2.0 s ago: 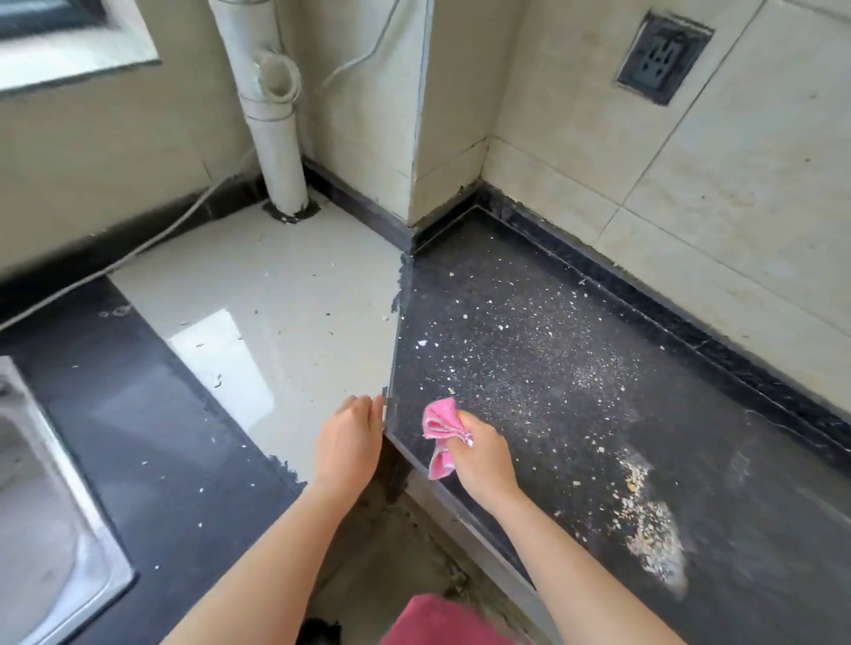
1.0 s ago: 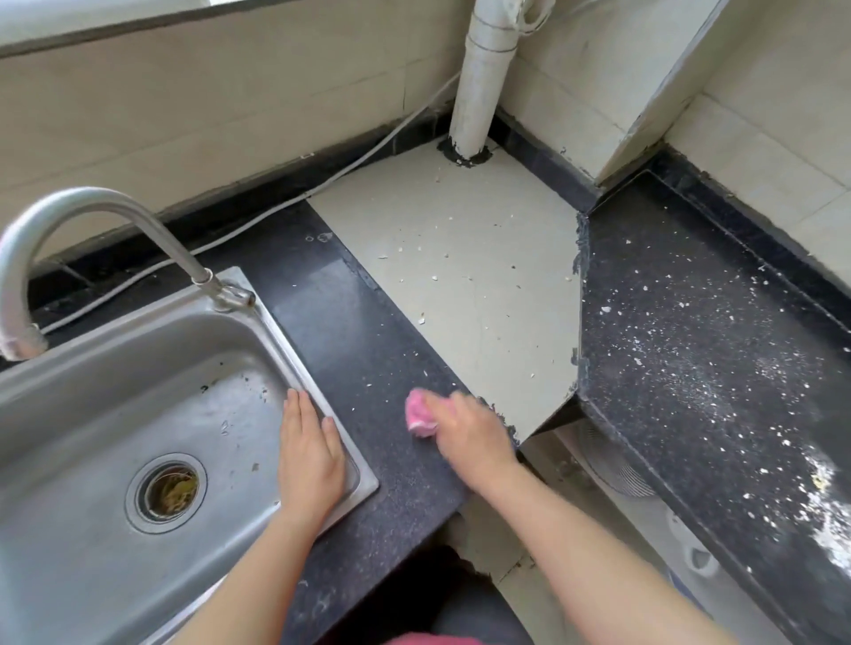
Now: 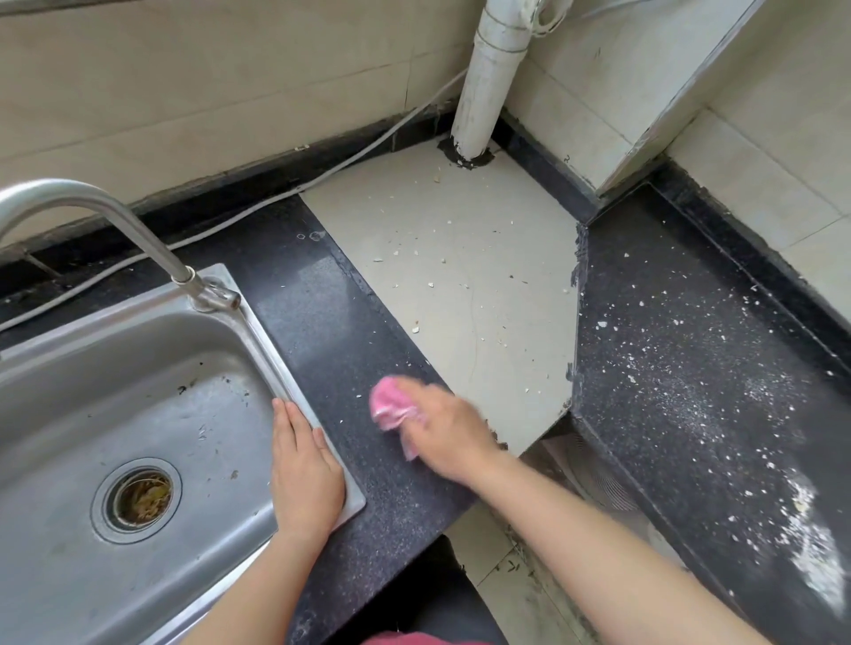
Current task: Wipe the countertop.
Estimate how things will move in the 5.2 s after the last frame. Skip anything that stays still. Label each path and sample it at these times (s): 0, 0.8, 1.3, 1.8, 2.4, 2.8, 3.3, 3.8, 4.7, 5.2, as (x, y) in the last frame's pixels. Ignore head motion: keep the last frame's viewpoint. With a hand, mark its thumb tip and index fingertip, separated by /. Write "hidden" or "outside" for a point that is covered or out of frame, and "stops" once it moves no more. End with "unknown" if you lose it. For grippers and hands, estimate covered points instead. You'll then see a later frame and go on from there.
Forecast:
pink cleaning cloth: (391, 404) (333, 413) (349, 356) (315, 310) (320, 264) (355, 254) (326, 223) (411, 190) (396, 154) (460, 175)
left hand: (314, 433)/(286, 404) (291, 409)/(301, 423) (281, 370)/(265, 366) (274, 340)/(246, 323) (272, 337)/(246, 322) (275, 339)/(247, 323) (316, 297)/(294, 280) (316, 235)/(294, 221) stops
right hand: (411, 415)/(385, 383) (346, 416)/(326, 388) (366, 359)/(342, 333) (332, 311)/(303, 280) (336, 264)/(310, 243) (370, 255)/(354, 233) (344, 230)/(320, 197) (422, 195)/(409, 175) (400, 161)/(400, 160) (461, 181)/(476, 175)

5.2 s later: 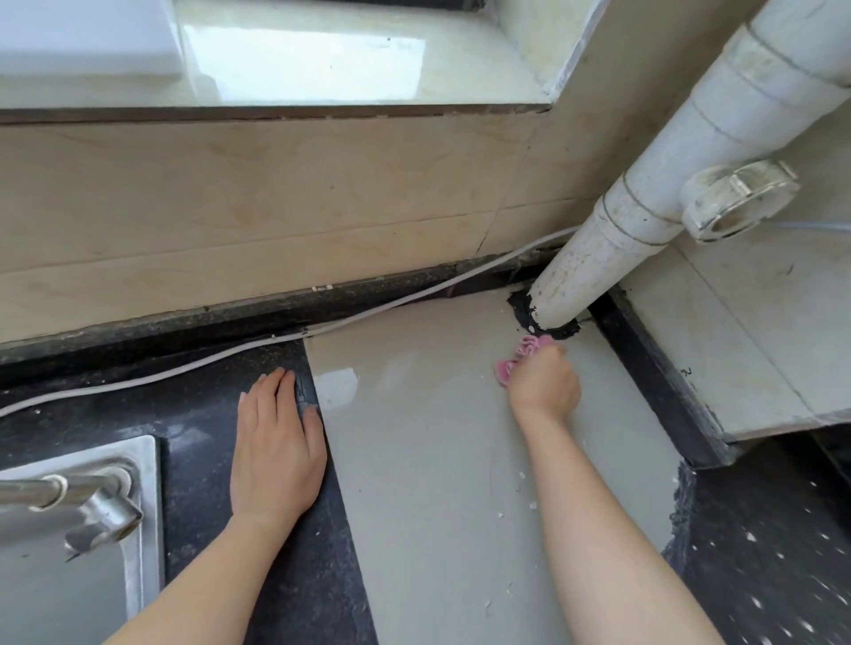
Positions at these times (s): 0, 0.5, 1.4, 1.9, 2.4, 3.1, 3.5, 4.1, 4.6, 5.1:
pink cleaning cloth: (525, 352) (492, 289) (576, 361) (535, 408) (455, 434) (465, 506) (622, 567) (505, 619) outside outside
left hand: (305, 408)/(285, 376) (304, 407)/(284, 375) (303, 407)/(284, 375) (313, 409)/(296, 381) (391, 555)/(356, 493) (378, 626)/(354, 553) (381, 623)/(355, 553) (380, 622)/(357, 548) (380, 624)/(358, 550) (384, 628)/(359, 555)
right hand: (524, 363)/(548, 358) (494, 292)/(510, 290) (571, 378)/(585, 361) (542, 417)/(544, 391) (476, 460)/(468, 413) (489, 539)/(476, 483) (635, 592)/(638, 549) (514, 644)/(517, 584) outside outside

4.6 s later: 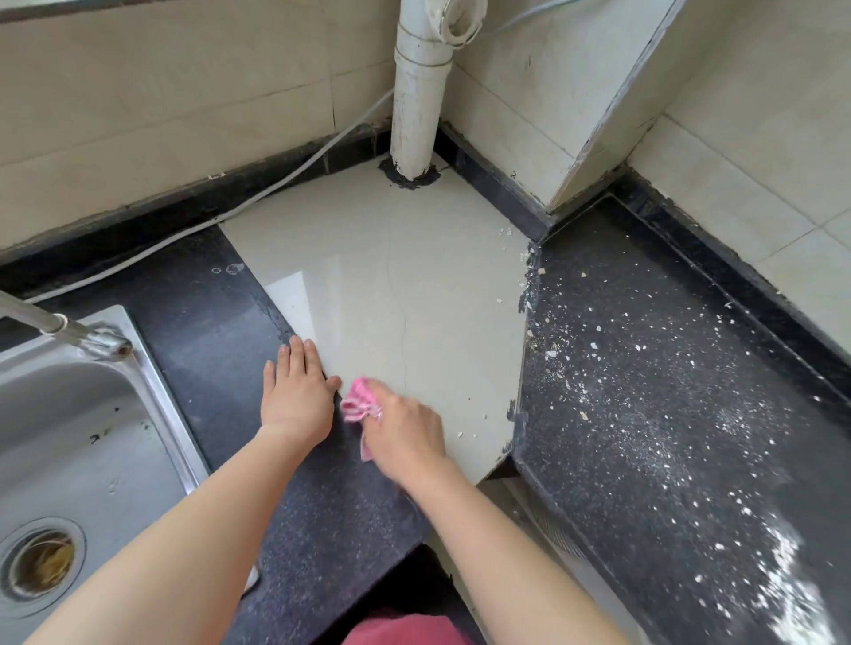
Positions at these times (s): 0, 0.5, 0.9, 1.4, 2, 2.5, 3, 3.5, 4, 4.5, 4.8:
pink cleaning cloth: (359, 404) (430, 394) (519, 403) (494, 380) (450, 320) (479, 305) (562, 303) (465, 344) (456, 238) (543, 252) (451, 175)
left hand: (329, 372)/(301, 337) (331, 373)/(302, 339) (330, 372)/(301, 338) (376, 373)/(362, 322) (415, 324)/(390, 293) (416, 322)/(394, 298) (411, 323)/(394, 301) (382, 311)/(399, 299) (409, 264)/(398, 253) (407, 249)/(398, 237) (405, 245)/(396, 232)
right hand: (376, 410)/(361, 375) (448, 396)/(427, 377) (542, 413)/(520, 383) (513, 390)/(496, 359) (462, 327)/(451, 297) (487, 315)/(479, 289) (576, 311)/(556, 289) (476, 357)/(460, 323) (463, 246)/(453, 223) (553, 256)/(539, 242) (463, 180)/(445, 165)

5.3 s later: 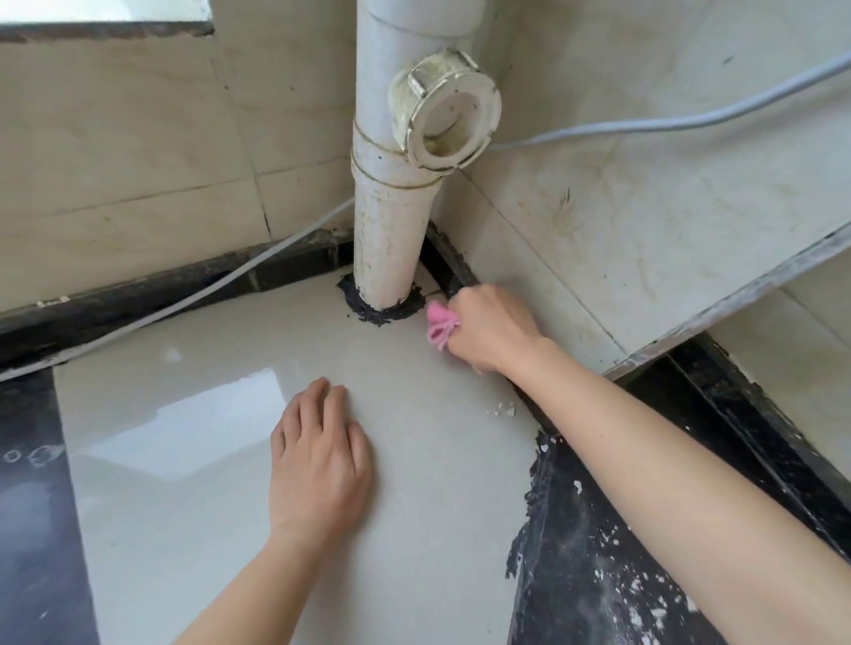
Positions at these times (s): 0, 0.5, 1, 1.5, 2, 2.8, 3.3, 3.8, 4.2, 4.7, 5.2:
pink cleaning cloth: (440, 324) (491, 421) (438, 367) (591, 558) outside outside outside (583, 454) (632, 417) (712, 509) (730, 486)
left hand: (347, 429)/(339, 400) (346, 427)/(342, 402) (345, 426)/(340, 400) (357, 447)/(351, 414) (434, 570)/(425, 503) outside outside/(477, 569) (527, 522)/(511, 475) (533, 524)/(510, 479) stops
right hand: (448, 323)/(464, 336) (526, 428)/(494, 424) (460, 368)/(456, 378) (622, 554)/(617, 575) outside outside outside (603, 455)/(575, 443) (630, 407)/(645, 432) (735, 504)/(741, 523) (735, 480)/(742, 507)

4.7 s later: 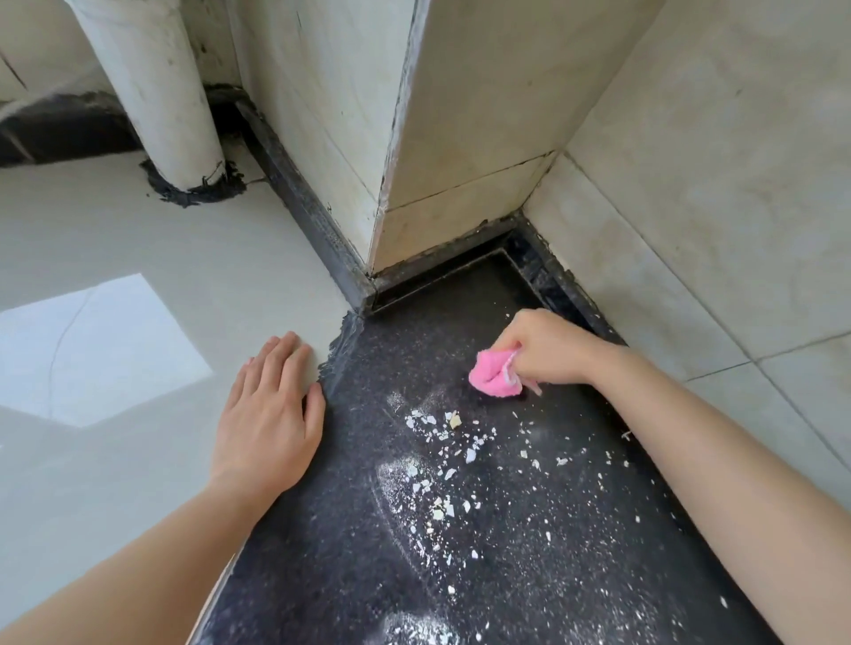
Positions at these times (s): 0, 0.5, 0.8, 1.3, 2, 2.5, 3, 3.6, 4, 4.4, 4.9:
pink cleaning cloth: (496, 372) (517, 353) (555, 398) (569, 414) (491, 387) (518, 439) (463, 511) (381, 377) outside (359, 524) outside
left hand: (315, 383)/(306, 353) (316, 383)/(306, 353) (316, 386)/(306, 355) (315, 387)/(305, 355) (310, 388)/(303, 358) (312, 387)/(305, 360) (311, 389)/(305, 359) (310, 388)/(305, 362) (301, 407)/(310, 371) (280, 567)/(295, 513) outside
right hand: (515, 366)/(518, 382) (520, 346)/(527, 372) (563, 396)/(560, 410) (595, 425)/(571, 422) (521, 391)/(496, 376) (523, 429)/(535, 459) (485, 504)/(467, 508) (387, 371)/(374, 364) outside (381, 528)/(347, 506) outside

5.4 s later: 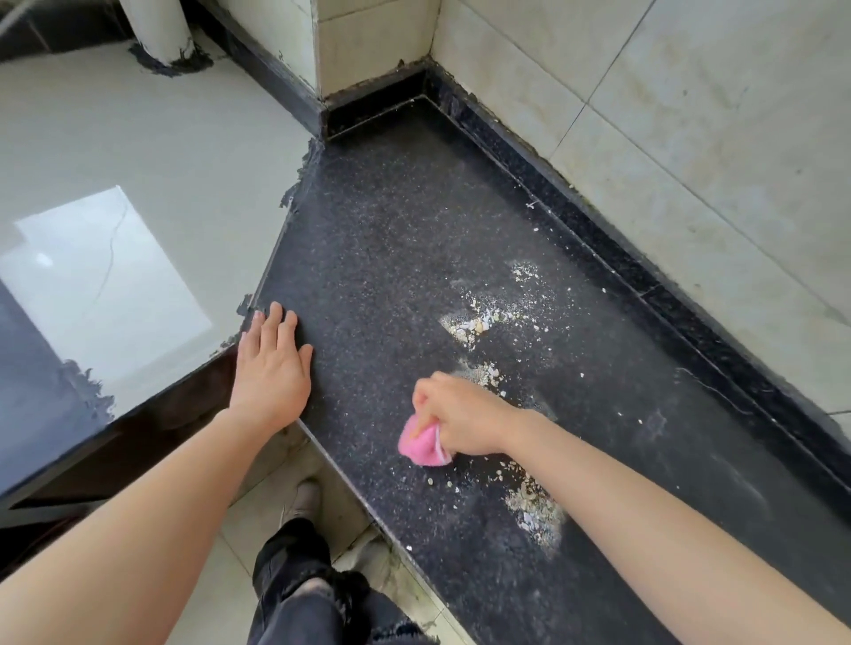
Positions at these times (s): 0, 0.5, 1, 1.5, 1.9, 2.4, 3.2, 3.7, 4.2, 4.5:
pink cleaning cloth: (423, 443) (370, 454) (392, 510) (510, 295) (517, 213) (524, 206) (558, 234) (600, 268) (613, 288) (553, 337)
left hand: (305, 339)/(287, 307) (307, 341)/(288, 308) (305, 342)/(289, 308) (351, 313)/(347, 270) (406, 221)/(403, 201) (410, 203)/(406, 193) (411, 206)/(405, 196) (412, 206)/(405, 195) (412, 205)/(406, 192) (417, 212)/(407, 194)
right hand: (444, 429)/(415, 438) (392, 447)/(367, 448) (417, 504)/(404, 524) (518, 305)/(499, 292) (535, 216)/(517, 199) (534, 218)/(533, 216) (572, 243)/(568, 232) (619, 275)/(609, 274) (630, 302)/(621, 293) (563, 354)/(549, 326)

